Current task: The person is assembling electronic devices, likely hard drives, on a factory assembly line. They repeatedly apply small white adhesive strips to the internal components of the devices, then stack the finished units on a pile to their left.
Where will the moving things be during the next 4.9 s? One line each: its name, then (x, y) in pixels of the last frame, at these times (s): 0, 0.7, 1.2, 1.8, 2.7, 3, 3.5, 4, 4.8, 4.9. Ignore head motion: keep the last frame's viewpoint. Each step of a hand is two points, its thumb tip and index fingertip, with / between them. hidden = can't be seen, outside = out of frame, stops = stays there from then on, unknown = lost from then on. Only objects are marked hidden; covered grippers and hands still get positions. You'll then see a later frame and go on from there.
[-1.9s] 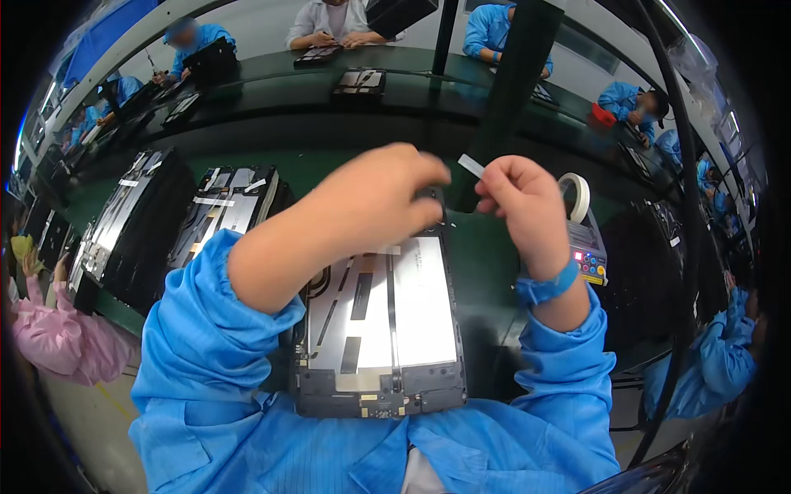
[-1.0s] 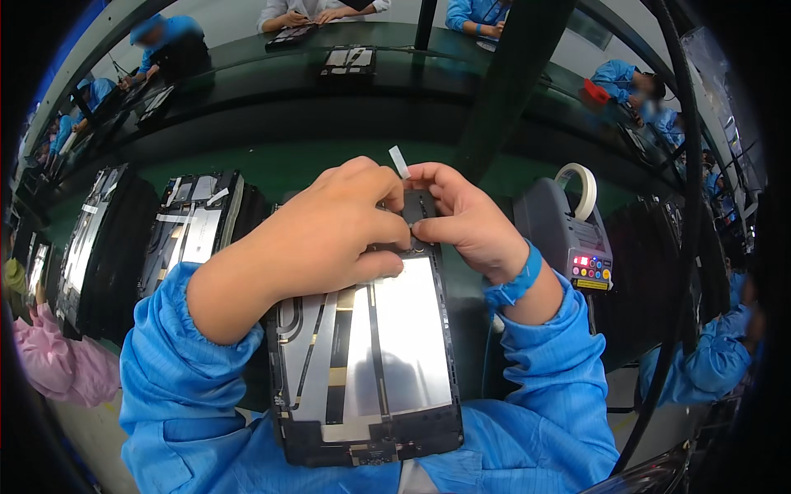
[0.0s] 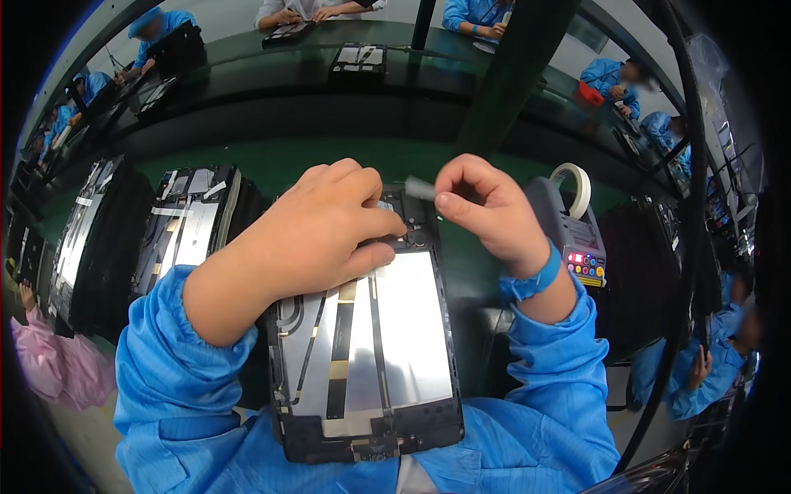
black and silver tablet assembly: (363, 324) (363, 324) (363, 317) (174, 232) (174, 249) stops
white adhesive strip: (420, 189) (412, 230) (411, 235) (212, 174) hidden hidden (207, 182) stops
white adhesive strip: hidden hidden hidden hidden (566, 294) (538, 290) (339, 385) (341, 328) (291, 208) (306, 211)
white adhesive strip: hidden hidden hidden hidden (570, 296) (543, 288) (487, 305) (385, 328) (296, 196) (307, 194)
left hand: (382, 260)/(393, 232) (395, 239)/(386, 219) (296, 373)/(255, 277) (127, 246)/(127, 195) (277, 337)/(270, 269) (259, 289)/(294, 285) (351, 400)/(333, 370) (337, 350)/(327, 332) (302, 290)/(304, 265) (300, 288)/(304, 259)
right hand: (433, 213)/(431, 193) (417, 221)/(438, 216) (434, 375)/(458, 282) (376, 434)/(332, 345) (571, 290)/(554, 297) (537, 296)/(523, 307) (356, 389)/(356, 378) (350, 331)/(343, 314) (326, 235)/(312, 206) (335, 235)/(326, 208)

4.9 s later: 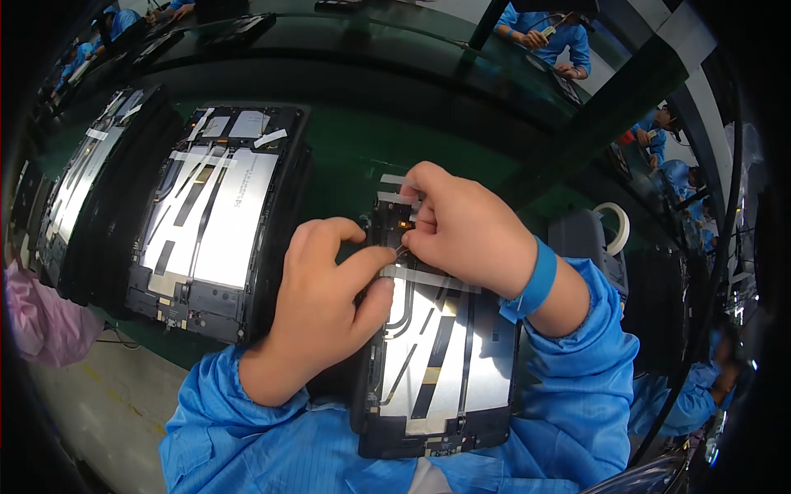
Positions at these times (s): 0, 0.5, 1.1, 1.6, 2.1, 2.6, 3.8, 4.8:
white adhesive strip: (393, 198) (396, 241) (421, 243) (414, 240) (417, 224) (417, 224) hidden hidden
white adhesive strip: (393, 179) (412, 190) (436, 204) (417, 198) (436, 258) hidden (495, 192) (477, 257)
left hand: (375, 283)/(386, 252) (379, 286)/(398, 251) (381, 285)/(400, 252) (380, 284)/(398, 251) (374, 283)/(396, 248) (460, 373)/(479, 358) (468, 280)/(492, 257) (474, 258)/(480, 250)
right hand: (418, 230)/(412, 199) (411, 245)/(410, 231) (426, 224)/(434, 234) (420, 223)/(438, 211) (449, 265)/(424, 254) (474, 364)/(481, 329) (497, 246)/(505, 205) (499, 258)/(505, 257)

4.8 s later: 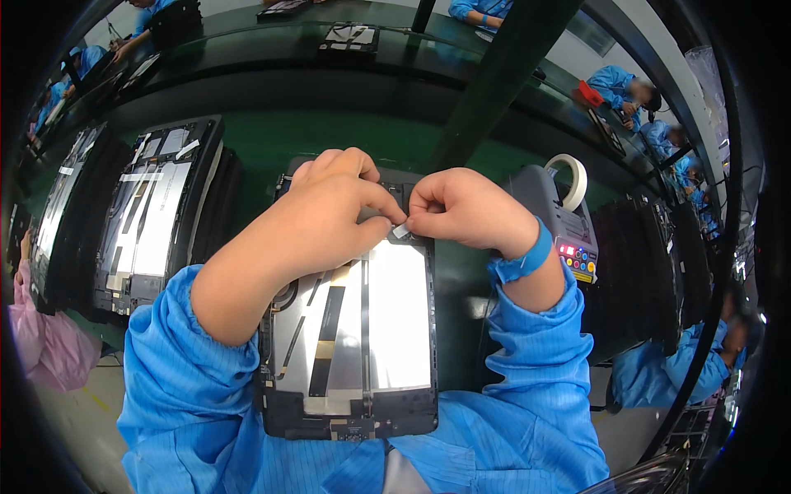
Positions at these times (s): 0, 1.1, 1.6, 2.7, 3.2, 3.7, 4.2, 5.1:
black and silver tablet assembly: (352, 304) (352, 304) (352, 304) (207, 248) (135, 209) stops
white adhesive strip: hidden hidden hidden (169, 89) (132, 134) stops
white adhesive strip: (402, 230) (421, 220) (414, 221) (311, 98) (177, 132) stops
white adhesive strip: hidden hidden hidden hidden hidden (552, 283) (553, 287) (321, 278)
white adhesive strip: hidden hidden hidden hidden hidden (558, 285) (562, 288) (338, 241)
left hand: (377, 227)/(388, 218) (396, 228)/(395, 220) (394, 216)/(392, 207) (186, 432)/(113, 246) (147, 335)/(124, 266) (256, 382)/(252, 356) (303, 376)/(305, 352) (308, 294)/(309, 285)
right hand: (412, 225)/(423, 224) (427, 218)/(456, 229) (417, 210)/(445, 222) (277, 296)/(305, 188) (184, 270)/(217, 193) (604, 309)/(602, 305) (545, 295)/(532, 304) (327, 295)/(326, 265)

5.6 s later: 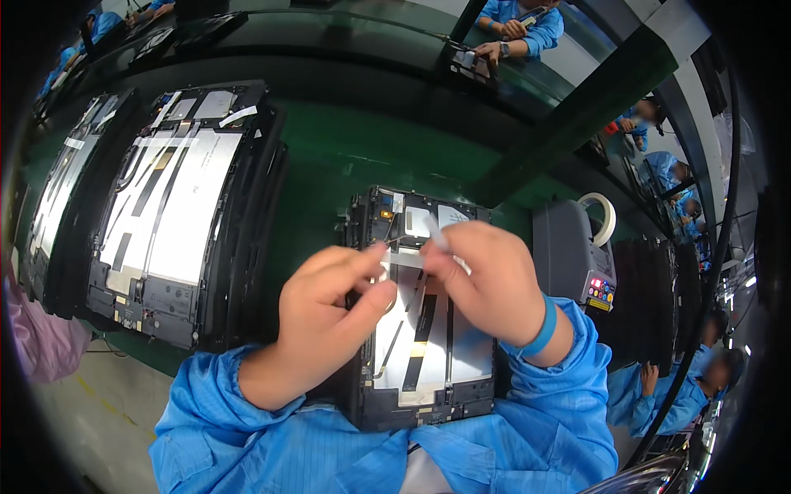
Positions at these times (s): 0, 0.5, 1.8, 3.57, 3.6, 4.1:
white adhesive strip: (393, 254) (370, 211) (373, 216) (400, 210) stops
white adhesive strip: (436, 233) (381, 184) hidden (515, 250) (520, 239) (478, 193)
left hand: (385, 287)/(383, 256) (370, 276)/(376, 246) (363, 275)/(380, 238) (487, 283)/(489, 260) (487, 273)/(490, 251) (460, 266)/(471, 247)
right hand: (428, 267)/(434, 250) (392, 221)/(401, 204) (401, 233)/(408, 217) (520, 274)/(516, 274) (525, 259)/(520, 259) (469, 228)/(474, 204)

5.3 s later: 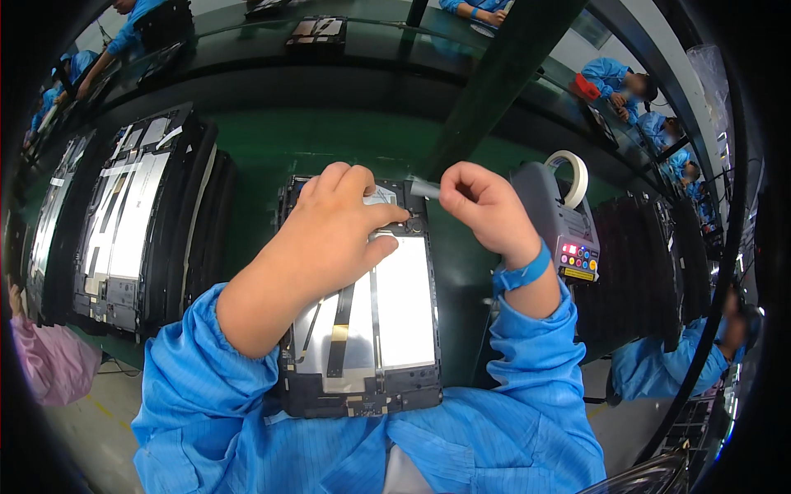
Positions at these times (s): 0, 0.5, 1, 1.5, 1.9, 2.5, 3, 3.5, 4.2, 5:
black and silver tablet assembly: (360, 300) (360, 300) (360, 300) (347, 298) (121, 209) (121, 203) (121, 203) (147, 202) (154, 206) (160, 201)
stack of black tablet assemblies: (158, 235) (158, 235) (158, 235) (158, 235) (158, 235) (158, 235) (158, 235) (171, 240) (180, 241) (189, 243)
white adhesive strip: hidden hidden hidden (274, 202) (94, 121) (105, 134) (105, 134) (103, 154) (109, 145) (116, 139)
white adhesive strip: (425, 189) (408, 219) (410, 214) (397, 210) (162, 104) (149, 126) (149, 126) (178, 112) (184, 107) (197, 97)
left hand: (384, 242)/(398, 216) (397, 220)/(390, 212) (384, 221)/(388, 194) (324, 439)/(255, 304) (89, 350)/(62, 233) (274, 275)/(263, 237) (221, 360)/(206, 337) (116, 304)/(101, 287) (96, 318)/(89, 281) (109, 319)/(104, 280)
right hand: (433, 202)/(438, 198) (416, 214)/(423, 216) (421, 204)/(440, 210) (408, 354)/(438, 265) (145, 267)/(184, 160) (358, 366)/(327, 310) (357, 266)/(335, 225) (227, 66)/(214, 95) (258, 56)/(235, 87) (266, 85)/(248, 104)

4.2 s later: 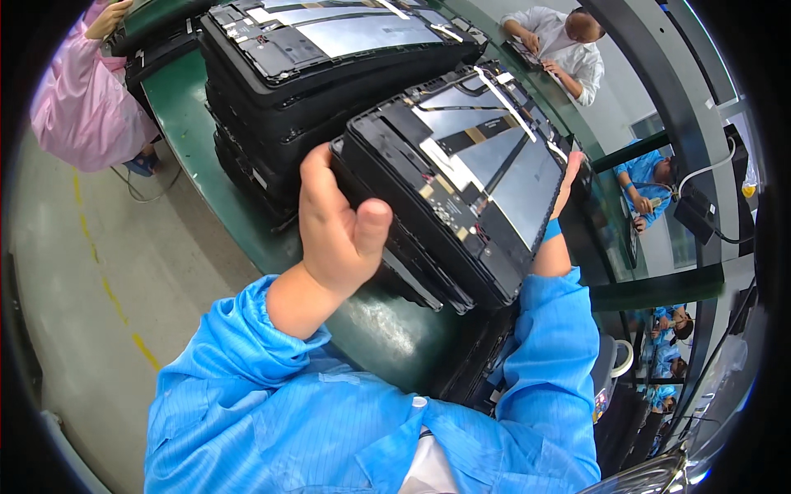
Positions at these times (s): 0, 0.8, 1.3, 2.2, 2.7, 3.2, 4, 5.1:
black and silver tablet assembly: (463, 167) (448, 157) (436, 144) (430, 120) (469, 144) stops
stack of black tablet assemblies: (445, 210) (424, 207) (414, 189) (419, 163) (458, 194) stops
white adhesive strip: (486, 77) (483, 75) (502, 75) (503, 74) (514, 83) (527, 93) stops
white adhesive strip: (557, 151) (555, 146) (549, 145) (538, 135) (548, 143) (558, 153) stops
white adhesive strip: hidden hidden hidden hidden (576, 411) (581, 406) (538, 311) (531, 261)
white adhesive strip: hidden hidden hidden hidden (578, 414) (585, 409) (552, 313) (543, 252)
left hand: (383, 212)/(337, 134) (356, 213)/(336, 148) (337, 202)/(327, 150) (297, 137)/(285, 109) (456, 394)/(481, 382) (506, 390)/(521, 380) (515, 331)/(544, 297) (502, 305)/(515, 284)
right hand: (579, 155)/(535, 138) (550, 162)/(520, 150) (540, 164)/(508, 155) (566, 147)/(542, 139) (586, 436)/(583, 431) (573, 411)/(567, 411) (545, 328)/(547, 327) (529, 277)/(538, 270)

